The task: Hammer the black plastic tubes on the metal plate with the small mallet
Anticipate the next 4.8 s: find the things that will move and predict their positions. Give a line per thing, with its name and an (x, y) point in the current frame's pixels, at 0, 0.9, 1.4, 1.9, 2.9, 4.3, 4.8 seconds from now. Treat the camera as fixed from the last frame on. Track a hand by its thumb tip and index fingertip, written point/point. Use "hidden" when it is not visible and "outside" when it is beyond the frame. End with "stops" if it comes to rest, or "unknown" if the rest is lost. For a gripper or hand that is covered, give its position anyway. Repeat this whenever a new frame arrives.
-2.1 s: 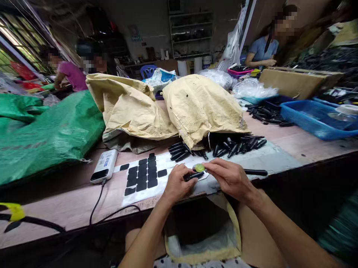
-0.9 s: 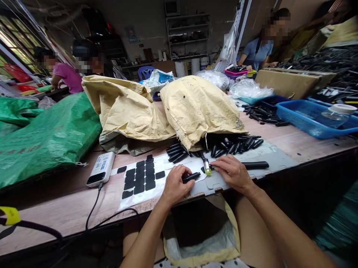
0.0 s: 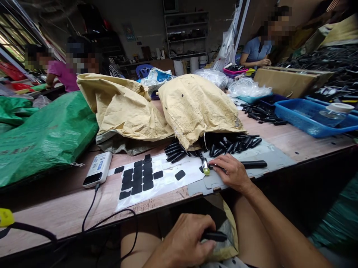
black plastic tube: (178, 158) (179, 156) (187, 171) (188, 177) (188, 177) (205, 236) hidden
left hand: (211, 244)/(215, 235) (180, 159)/(178, 156) (188, 173)/(187, 171) (190, 180)/(190, 175) (189, 180)/(189, 176) (204, 242)/(209, 235) (202, 243)/(205, 233)

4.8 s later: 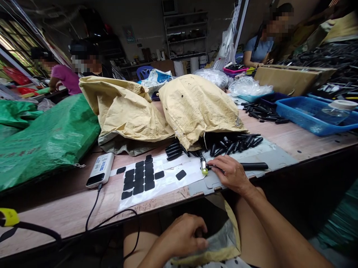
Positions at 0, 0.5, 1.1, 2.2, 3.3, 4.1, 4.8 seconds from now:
black plastic tube: (174, 156) (176, 157) (193, 174) (194, 174) (193, 176) hidden hidden
left hand: (204, 243)/(206, 233) (176, 160)/(174, 158) (192, 178)/(191, 174) (191, 179)/(192, 174) (191, 181)/(190, 177) (202, 241)/(203, 233) (174, 158)/(172, 157)

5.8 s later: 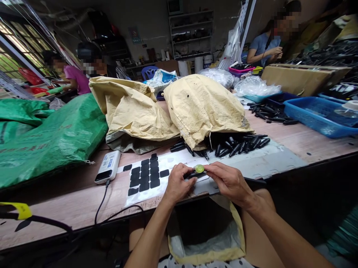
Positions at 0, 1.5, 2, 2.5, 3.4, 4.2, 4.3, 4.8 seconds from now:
small mallet with yellow-green tip and black handle: (200, 169) (211, 168) (211, 167) (211, 168) (211, 168) (211, 167) (212, 166) (199, 171)
black plastic tube: (193, 174) (195, 174) (207, 198) hidden hidden hidden hidden hidden
black plastic tube: (178, 149) (178, 149) (178, 149) (178, 149) (179, 148) (195, 176) stops
left hand: (195, 178)/(196, 173) (192, 178)/(193, 173) (204, 205)/(205, 199) unknown
right hand: (211, 174)/(201, 167) (222, 167)/(215, 164) (222, 167)/(215, 164) (222, 167)/(215, 164) (222, 167)/(216, 164) (222, 167)/(215, 164) (222, 166)/(215, 162) (210, 175)/(200, 170)

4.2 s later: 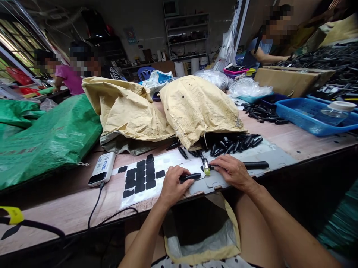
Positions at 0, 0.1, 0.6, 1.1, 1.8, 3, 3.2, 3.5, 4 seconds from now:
small mallet with yellow-green tip and black handle: (206, 167) (207, 166) (194, 171) (198, 173) (205, 170) stops
left hand: (193, 180)/(191, 177) (192, 180)/(191, 176) (191, 180)/(190, 176) (191, 179)/(190, 176) (188, 181)/(188, 177) (193, 225)/(196, 216) (197, 233)/(199, 222) (191, 167)/(192, 167) (184, 160)/(183, 156)
right hand: (217, 166)/(211, 164) (217, 166)/(210, 162) (206, 175)/(196, 170) (211, 173)/(201, 170) (216, 169)/(209, 167) stops

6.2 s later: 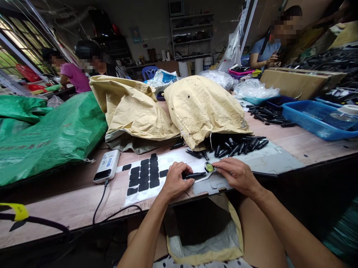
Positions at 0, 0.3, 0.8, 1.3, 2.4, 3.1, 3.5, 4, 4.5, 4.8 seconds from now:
small mallet with yellow-green tip and black handle: (209, 167) (208, 169) (208, 169) (208, 168) (208, 168) (208, 168) (208, 165) (195, 175) (204, 168) (210, 170)
black plastic tube: (195, 176) (195, 176) (203, 197) hidden hidden hidden hidden hidden hidden hidden
black plastic tube: hidden hidden hidden hidden (184, 155) (185, 172) (194, 177) stops
left hand: (191, 179)/(192, 175) (192, 180)/(192, 176) (202, 209)/(208, 211) unknown
right hand: (219, 168)/(213, 165) (219, 167)/(211, 166) (219, 168)/(212, 165) (219, 168)/(212, 165) (220, 168)/(212, 165) (218, 168)/(211, 164) (219, 169)/(209, 162) (209, 177)/(198, 172) (216, 174)/(207, 169) (222, 170)/(214, 168)

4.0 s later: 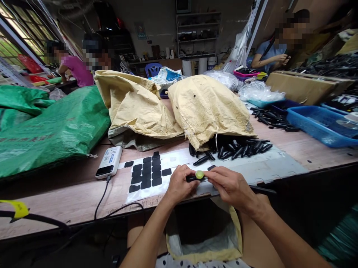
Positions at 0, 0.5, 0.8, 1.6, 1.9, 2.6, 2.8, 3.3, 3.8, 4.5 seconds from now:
small mallet with yellow-green tip and black handle: (200, 175) (209, 169) (214, 171) (214, 173) (214, 173) (214, 173) (214, 173) (215, 169) (201, 174) (214, 167)
black plastic tube: (194, 178) (197, 178) (196, 178) (196, 179) (203, 201) hidden hidden hidden hidden hidden
black plastic tube: (201, 160) (201, 160) (201, 160) (201, 160) (201, 160) (201, 160) (203, 159) (198, 174) (194, 175) (198, 176)
left hand: (198, 181)/(198, 178) (198, 181)/(199, 177) (196, 181)/(197, 176) (198, 184)/(199, 180) (205, 210)/(206, 204) (212, 206)/(213, 204) (203, 162)/(203, 159) (199, 178)/(199, 174) stops
right hand: (214, 178)/(202, 172) (221, 175)/(212, 170) (226, 172)/(218, 169) (225, 174)/(218, 170) (225, 174)/(218, 170) (225, 174)/(218, 170) (226, 174)/(218, 170) (225, 173)/(217, 166) (214, 177)/(203, 170) (226, 168)/(217, 164)

